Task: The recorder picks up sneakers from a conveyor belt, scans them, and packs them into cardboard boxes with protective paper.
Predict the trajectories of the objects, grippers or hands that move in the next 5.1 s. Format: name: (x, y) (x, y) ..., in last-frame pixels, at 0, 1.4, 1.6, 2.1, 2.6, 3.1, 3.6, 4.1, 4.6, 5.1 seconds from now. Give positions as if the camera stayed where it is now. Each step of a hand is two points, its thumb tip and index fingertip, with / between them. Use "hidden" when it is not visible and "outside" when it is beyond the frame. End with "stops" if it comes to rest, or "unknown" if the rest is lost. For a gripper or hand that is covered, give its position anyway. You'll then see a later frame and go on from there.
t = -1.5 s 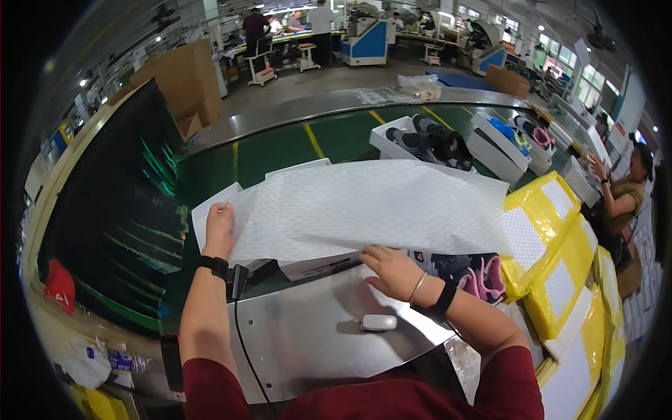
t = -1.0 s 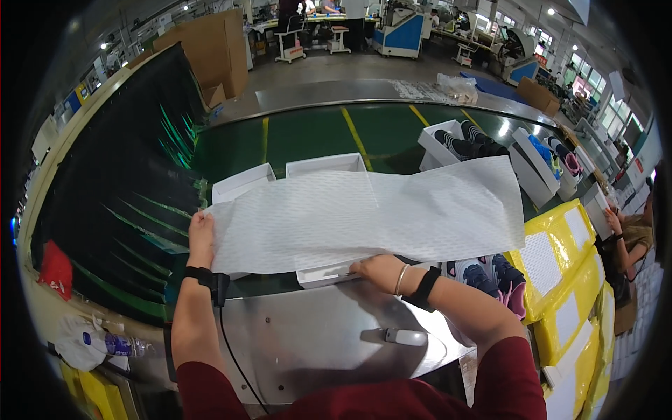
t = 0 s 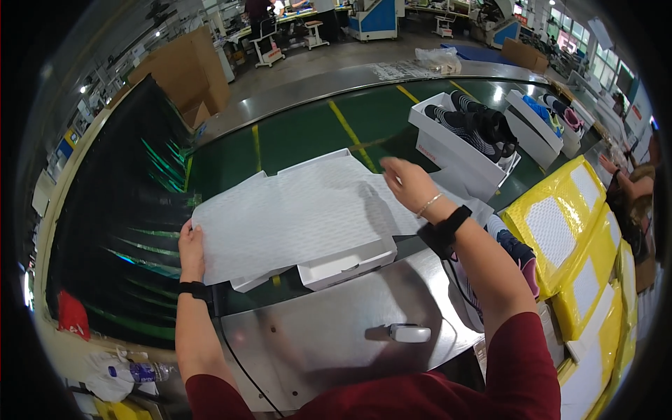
white tissue paper sheet: (331, 213) (317, 214) (302, 217) (276, 225) (350, 209) (358, 215) (356, 210) (319, 203) (383, 195) (304, 211)
navy and pink sneaker: (517, 255) (494, 179) (349, 189) (324, 222) (338, 267) hidden hidden hidden hidden hidden
navy and pink sneaker: (467, 292) (467, 292) (467, 292) (467, 292) (467, 292) (458, 290) (458, 293) (392, 213) (308, 209) (316, 207)
left hand: (198, 227)/(197, 220) (208, 222)/(208, 217) (209, 225)/(207, 220) (216, 196)/(219, 186) (331, 232)/(327, 204) (359, 247)/(350, 211) (357, 249)/(347, 211) (345, 247)/(338, 214) (342, 254)/(339, 224) (341, 249)/(338, 228)
right hand: (384, 184)/(384, 172) (521, 196)/(528, 165) (376, 182)/(382, 156) (335, 229)/(340, 207) (360, 263)/(354, 251) (442, 268)/(452, 242) (455, 263)/(458, 231) (468, 225)/(459, 205) (359, 223)/(362, 192) (360, 230)/(354, 200)

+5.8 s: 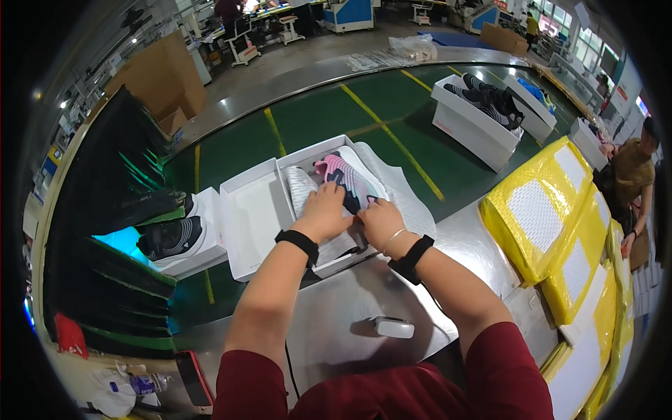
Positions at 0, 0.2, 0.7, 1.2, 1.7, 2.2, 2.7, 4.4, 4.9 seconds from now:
white tissue paper sheet: (383, 184) (391, 196) (379, 183) (339, 192) (355, 179) (365, 175) (335, 192) hidden hidden
white shoebox base: (334, 207) (334, 207) (334, 207) (332, 200) (342, 199) (343, 196) (335, 200) (356, 210) (350, 199)
white shoebox lid: (255, 217) (255, 217) (255, 217) (255, 217) (255, 217) (255, 217) (255, 217) (353, 181) (354, 174)
left hand: (350, 222)/(338, 196) (346, 221)/(332, 187) (311, 229)/(300, 211) (344, 259)/(340, 243) (348, 249)/(348, 240) (381, 227)/(389, 201) (325, 255)/(326, 242) (337, 219)/(332, 217) (281, 245)/(285, 249)
right hand: (364, 224)/(364, 223) (403, 230)/(405, 232) (384, 205)/(380, 194) (371, 233)/(371, 185) (400, 195)/(403, 197) (402, 172)/(411, 178) (358, 212)/(352, 184) (394, 186)/(402, 182) (372, 233)/(345, 197)

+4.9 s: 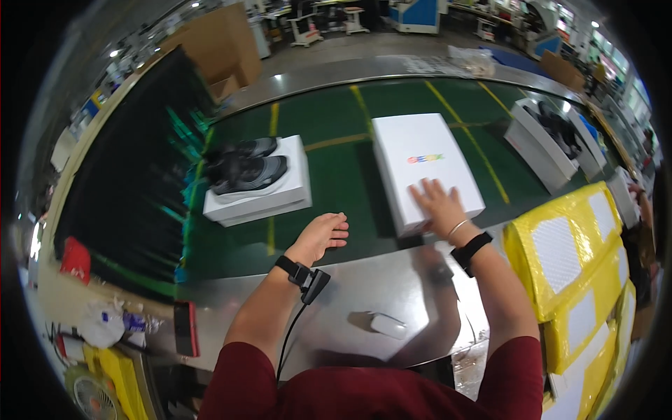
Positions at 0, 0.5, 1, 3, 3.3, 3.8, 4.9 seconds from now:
white shoebox base: (420, 189) (441, 161) stops
white shoebox lid: (426, 168) (448, 141) stops
white shoebox base: (260, 197) (262, 203) (271, 200) (296, 198) (307, 198) (348, 187) (366, 177)
white shoebox lid: (256, 180) (254, 184) (261, 186) (269, 184) (275, 173) (219, 184) (245, 294)
small white handheld stamp: (387, 325) (387, 325) (387, 325) (387, 325) (387, 325) (387, 325) (276, 324)
left hand: (343, 216)/(344, 222) (224, 207)/(228, 216) (266, 216)/(264, 207) (280, 202)/(277, 189) (262, 186)/(261, 175) (191, 216)/(195, 212) (257, 314)/(262, 314)
right hand: (429, 227)/(413, 187) (428, 207)/(427, 189) (316, 169)/(296, 153) (307, 229)/(309, 192) (327, 243)/(329, 203) (355, 232)/(354, 224) (276, 334)/(268, 317)

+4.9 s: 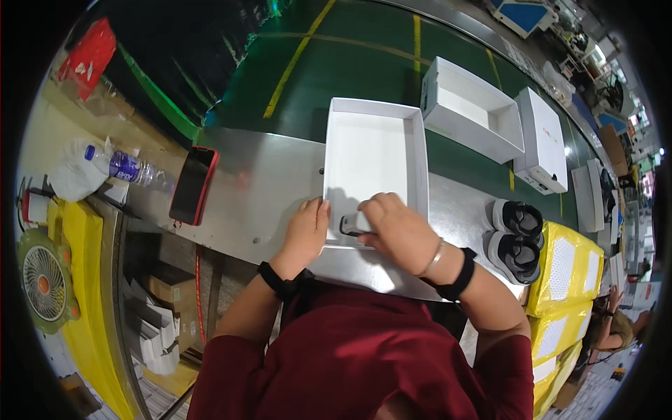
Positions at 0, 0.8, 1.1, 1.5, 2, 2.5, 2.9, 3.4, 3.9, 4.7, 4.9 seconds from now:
white shoebox base: (471, 110) (471, 110) (471, 110) (471, 110) (471, 110) (481, 130) (489, 128) (496, 126) stops
white shoebox lid: (376, 170) (370, 172) (348, 173) (418, 104) (478, 109) (491, 102) (496, 110) (505, 111) stops
pair of black sneakers: (514, 240) (514, 240) (514, 240) (502, 235) (494, 242) (551, 157) (494, 103) (510, 101) stops
small white handheld stamp: (357, 224) (440, 222) (435, 250) (425, 246) stops
left hand: (326, 204)/(324, 206) (327, 205)/(320, 203) (279, 172)/(280, 166) (333, 62)/(338, 55) (431, 92)/(420, 88) (457, 88)/(445, 92) (459, 108)/(456, 109) (426, 130)/(414, 131) (335, 258)/(335, 224) (323, 247)/(326, 218) (315, 247)/(320, 216)
right hand: (366, 237)/(369, 211) (448, 238)/(458, 213) (429, 261)/(441, 228) (519, 238)/(522, 217) (505, 237)/(503, 228) (572, 159)/(571, 145) (483, 90)/(479, 87) (464, 239)/(466, 226) (428, 256)/(450, 238) unknown

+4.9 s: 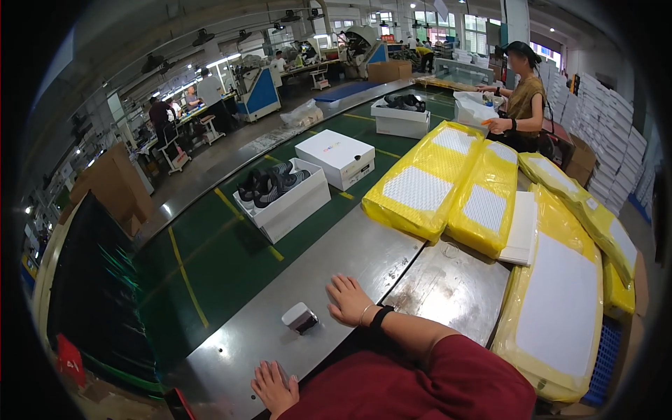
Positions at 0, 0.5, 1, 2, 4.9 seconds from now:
left hand: (294, 382)/(272, 364) (296, 381)/(274, 366) (287, 383)/(279, 368) (279, 380)/(275, 370) (285, 404)/(279, 387)

